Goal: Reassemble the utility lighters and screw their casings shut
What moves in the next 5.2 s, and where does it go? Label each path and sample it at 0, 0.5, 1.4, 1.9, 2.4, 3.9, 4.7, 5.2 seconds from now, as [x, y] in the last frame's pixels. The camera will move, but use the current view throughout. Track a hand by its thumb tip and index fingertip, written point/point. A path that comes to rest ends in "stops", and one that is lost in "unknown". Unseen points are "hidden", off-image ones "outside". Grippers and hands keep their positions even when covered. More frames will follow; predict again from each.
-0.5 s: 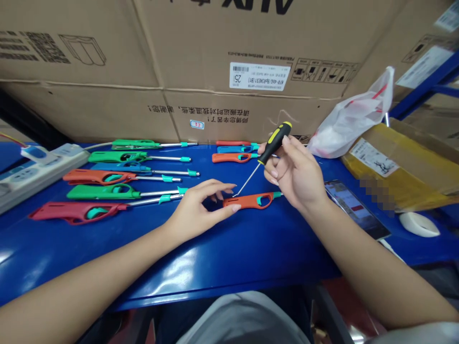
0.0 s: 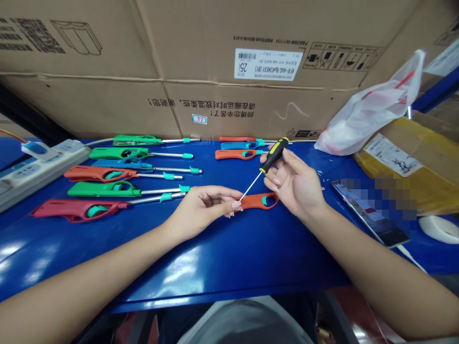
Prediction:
orange utility lighter: [258, 201] [258, 201] [258, 201] [258, 201] [258, 201] [258, 201] [258, 201] [260, 211]
black and yellow screwdriver: [270, 161] [271, 167] [270, 166] [267, 166] [264, 167] [266, 168] [296, 150] [277, 178]
left hand: [245, 205]/[244, 198] [230, 185]/[228, 179] [222, 184]/[223, 175] [217, 182]/[216, 171] [215, 182]/[214, 172] [215, 178]/[220, 173] [239, 213]/[240, 192] [252, 234]/[251, 215]
right hand: [280, 144]/[278, 155] [286, 141]/[279, 155] [287, 148]/[279, 157] [284, 152]/[276, 159] [281, 154]/[271, 160] [280, 153]/[275, 161] [305, 129]/[303, 136] [265, 175]/[265, 173]

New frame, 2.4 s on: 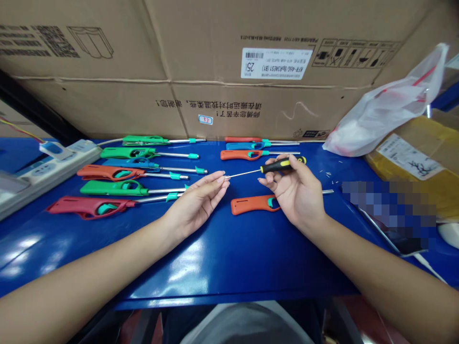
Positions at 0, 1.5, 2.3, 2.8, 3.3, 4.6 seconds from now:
orange utility lighter: [261, 203] [261, 203] [261, 203] [266, 213] [264, 215] [261, 217]
black and yellow screwdriver: [271, 168] [273, 169] [305, 151] [285, 180] [280, 187] [277, 188]
left hand: [221, 182]/[220, 172] [221, 178]/[225, 173] [245, 214]/[245, 193] [258, 236]/[256, 217] [256, 234]/[255, 214] [255, 233]/[253, 216]
right hand: [289, 154]/[278, 161] [288, 154]/[283, 162] [316, 129]/[312, 136] [272, 176]/[273, 174] [261, 195]/[267, 185] [254, 201]/[261, 186]

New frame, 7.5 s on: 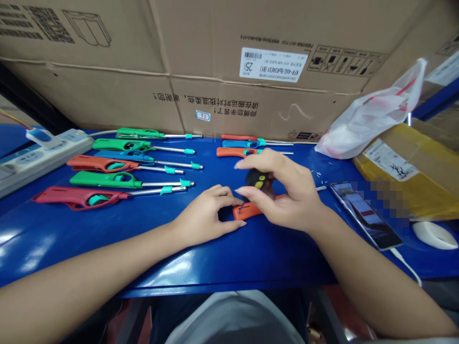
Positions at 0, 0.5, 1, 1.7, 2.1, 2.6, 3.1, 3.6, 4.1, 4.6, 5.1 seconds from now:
black and yellow screwdriver: [256, 182] [261, 182] [262, 183] [254, 182] [258, 178] [266, 186] [259, 187] [258, 183] [257, 182] [253, 191] [261, 189]
right hand: [245, 188]/[236, 171] [238, 189]/[237, 172] [243, 189]/[239, 169] [249, 192]/[235, 170] [250, 187]/[235, 157] [245, 192]/[240, 174] [249, 193]/[236, 169] [257, 194]/[232, 163] [256, 190]/[233, 157] [243, 199]/[228, 175] [237, 198]/[237, 178]

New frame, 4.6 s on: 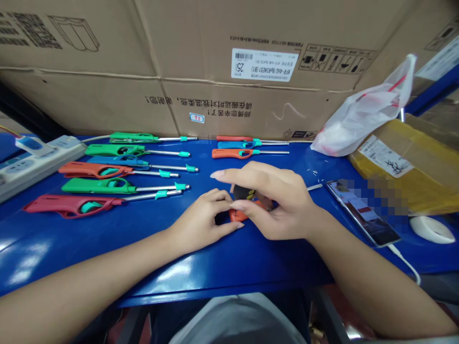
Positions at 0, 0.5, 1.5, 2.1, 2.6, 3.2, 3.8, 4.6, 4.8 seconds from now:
orange utility lighter: [242, 215] [242, 215] [245, 213] [243, 213] [244, 213] [248, 213] [242, 215] [240, 203] [243, 202]
black and yellow screwdriver: [244, 194] [253, 191] [245, 193] [242, 189] [241, 191] [240, 185] [236, 198] [260, 164] [269, 170]
left hand: [240, 222]/[241, 215] [240, 222]/[241, 212] [242, 223]/[242, 214] [241, 221]/[242, 213] [242, 221]/[241, 214] [243, 224]/[242, 215] [242, 223]/[246, 212] [216, 212]/[225, 200] [226, 209]/[232, 196]
right hand: [235, 202]/[218, 179] [229, 201]/[228, 181] [243, 200]/[221, 181] [235, 203]/[220, 179] [236, 200]/[221, 182] [241, 193]/[222, 173] [240, 205]/[210, 185] [259, 178]/[257, 171] [266, 174]/[271, 173]

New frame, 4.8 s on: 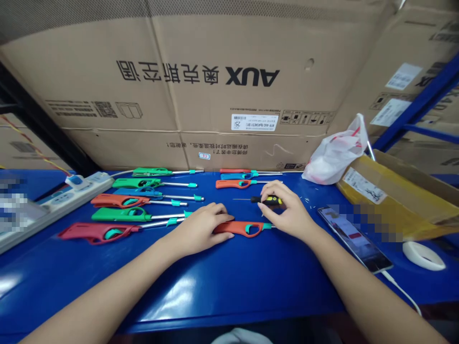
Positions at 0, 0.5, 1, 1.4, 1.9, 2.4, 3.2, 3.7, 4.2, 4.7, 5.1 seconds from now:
orange utility lighter: [242, 228] [210, 195] [240, 174] [240, 173] [239, 177] [241, 176] [242, 172] stops
black and yellow screwdriver: [263, 200] [265, 202] [263, 202] [267, 197] [270, 193] [271, 194] [271, 194] [271, 193] [269, 195] [278, 196] [278, 196]
red utility lighter body: [100, 232] [100, 232] [100, 232] [100, 232] [100, 232] [100, 232] [100, 232] [100, 232] [99, 243] [216, 240] [240, 230]
metal lighter nozzle tube with teal collar: [161, 224] [161, 224] hidden hidden hidden hidden hidden hidden [186, 229] [259, 230] [265, 230]
left hand: [229, 235]/[234, 222] [198, 198]/[204, 191] [233, 177]/[233, 175] [231, 179]/[235, 171] [234, 185]/[237, 176] [236, 183]/[237, 173] [232, 174]/[233, 170] [228, 200]/[222, 201] [201, 232]/[200, 229] [205, 251]/[211, 235] [231, 243]/[236, 219]
right hand: [261, 203]/[264, 203] [270, 207]/[265, 204] [268, 207]/[262, 204] [272, 199]/[267, 197] [275, 196]/[270, 193] [275, 196]/[270, 193] [275, 197]/[270, 194] [277, 197]/[272, 193] [266, 198]/[261, 186] [260, 205]/[256, 208] [258, 230]/[259, 220]

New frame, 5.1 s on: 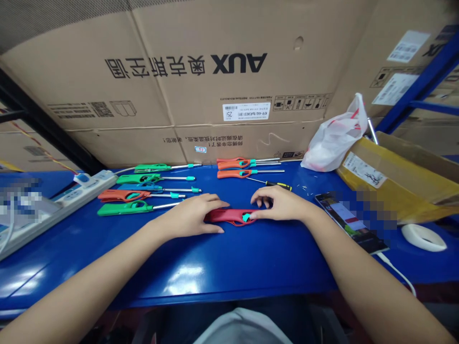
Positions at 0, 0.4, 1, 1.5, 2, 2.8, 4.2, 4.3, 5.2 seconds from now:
red lighter casing half: [232, 214] [232, 201] [241, 245] stops
clear lighter fuel tank: hidden [225, 219] [227, 217] [231, 215] [232, 212] [233, 212] [228, 226] [228, 226] [231, 229]
metal lighter nozzle tube with teal collar: [258, 217] [265, 217] [262, 215] [262, 213] [276, 210] [276, 207] [267, 203] [267, 205] [273, 210]
left hand: [226, 230]/[231, 208] [220, 200]/[223, 203] [222, 225]/[221, 230] [228, 216]/[228, 218] [227, 211]/[228, 215] [226, 211]/[229, 213] [224, 215]/[234, 210] [225, 216]/[235, 207] [228, 252]/[229, 244]
right hand: [252, 218]/[254, 208] [249, 202]/[256, 211] [247, 223]/[248, 221] [247, 217]/[245, 213] [248, 210]/[245, 211] [242, 215]/[247, 219] [250, 202]/[250, 202] [250, 205]/[249, 204] [245, 209]/[246, 211]

